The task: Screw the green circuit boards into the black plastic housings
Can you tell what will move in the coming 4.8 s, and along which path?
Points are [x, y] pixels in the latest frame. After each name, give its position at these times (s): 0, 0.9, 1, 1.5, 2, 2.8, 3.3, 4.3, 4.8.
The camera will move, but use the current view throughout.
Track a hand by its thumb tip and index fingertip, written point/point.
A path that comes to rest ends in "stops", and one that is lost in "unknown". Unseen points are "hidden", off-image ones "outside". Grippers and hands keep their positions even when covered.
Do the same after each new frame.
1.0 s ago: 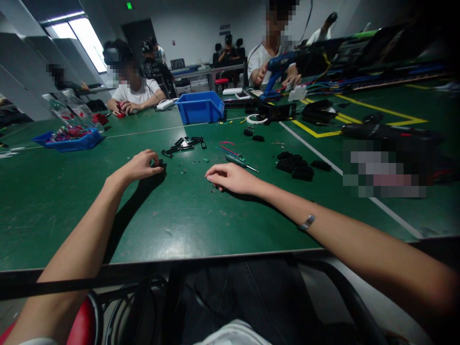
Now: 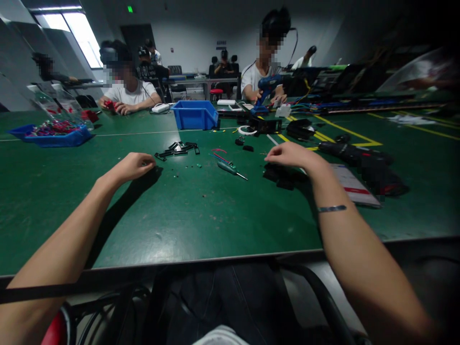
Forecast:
black plastic housing: hidden [266, 173] [266, 173] [266, 176] [218, 175] [218, 171] [201, 164] hidden hidden
left hand: [156, 168]/[155, 164] [157, 169]/[155, 167] [157, 169]/[155, 167] [157, 169]/[155, 166] [183, 168]/[184, 166] [218, 178]/[218, 168] [206, 166]/[205, 160] unknown
right hand: [263, 160]/[268, 161] [269, 176]/[270, 173] [267, 177]/[269, 176] [267, 183]/[267, 181] [217, 171]/[216, 178] [211, 170]/[206, 173] [228, 157]/[228, 155] [231, 171]/[232, 166] unknown

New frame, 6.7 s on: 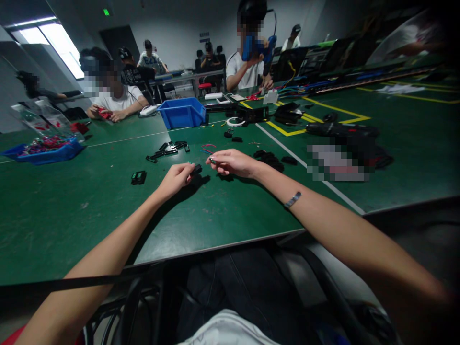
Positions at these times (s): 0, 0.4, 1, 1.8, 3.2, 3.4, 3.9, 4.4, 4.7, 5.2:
black plastic housing: [196, 170] [205, 183] stops
small green circuit board: [210, 160] [209, 164] [207, 170] [202, 169] stops
left hand: [199, 172]/[199, 168] [205, 185]/[204, 179] [207, 175]/[205, 171] [203, 171]/[198, 173] [202, 173]/[201, 169] [202, 173]/[201, 169] [200, 171]/[201, 168] stops
right hand: [208, 158]/[206, 163] [208, 162]/[206, 166] [206, 167]/[207, 173] [203, 168]/[206, 174] [201, 173]/[205, 178] [201, 173]/[206, 177] [200, 167]/[206, 177] [200, 169]/[210, 178] stops

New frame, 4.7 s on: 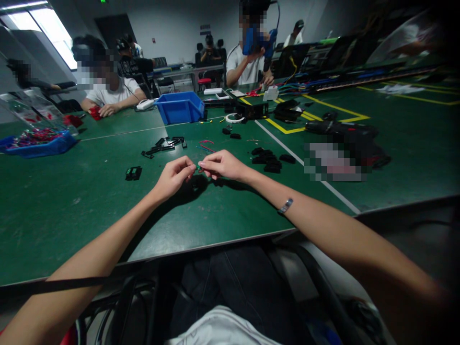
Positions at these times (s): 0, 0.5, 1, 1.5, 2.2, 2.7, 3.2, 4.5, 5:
black plastic housing: [198, 181] [198, 181] [198, 181] [198, 181] [198, 181] [198, 181] [198, 181] [197, 171] [196, 173]
small green circuit board: [198, 167] [197, 167] [198, 166] [198, 166] [200, 155] [203, 160] [206, 166] [202, 179] [201, 182]
left hand: [196, 166]/[197, 167] [196, 164]/[198, 166] [196, 165]/[198, 166] [197, 165]/[198, 168] [202, 173]/[196, 172] [206, 183]/[205, 184] [205, 194]/[202, 181] [196, 185]/[199, 182] [198, 185]/[199, 184]
right hand: [195, 165]/[206, 175] [195, 168]/[206, 174] [195, 167]/[206, 175] [196, 164]/[206, 175] [200, 152]/[204, 159] [204, 159]/[204, 164] [206, 167]/[206, 168] [206, 181]/[204, 180] [208, 182]/[204, 183]

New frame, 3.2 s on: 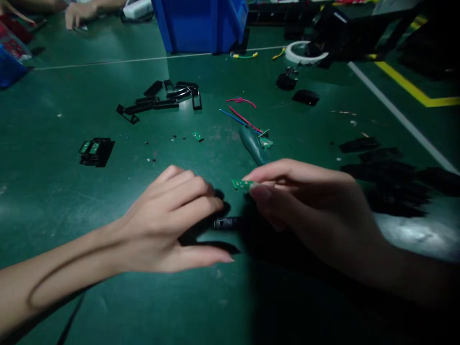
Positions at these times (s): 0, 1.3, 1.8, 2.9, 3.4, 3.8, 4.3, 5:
black plastic housing: [225, 223] [218, 207] [216, 213] [218, 214] [222, 212] stops
small green circuit board: [242, 185] [223, 211] [219, 212] [220, 213] [225, 211] stops
left hand: [225, 249]/[220, 208] [207, 212]/[214, 205] [211, 214]/[213, 211] [212, 219]/[219, 208] [208, 222]/[221, 213] stops
right hand: [244, 191]/[242, 190] [234, 219]/[229, 215] [236, 219]/[225, 218] [234, 220]/[225, 218] [236, 219]/[229, 217] stops

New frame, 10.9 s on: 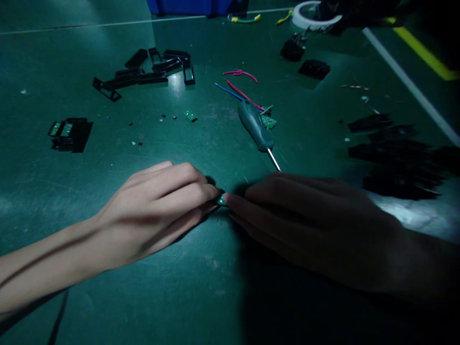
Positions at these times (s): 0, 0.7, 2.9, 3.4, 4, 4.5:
left hand: [204, 204]/[217, 198] [211, 214]/[215, 199] [210, 225]/[210, 220] stops
right hand: [245, 216]/[237, 206] [249, 218]/[230, 206] [249, 226]/[236, 223] unknown

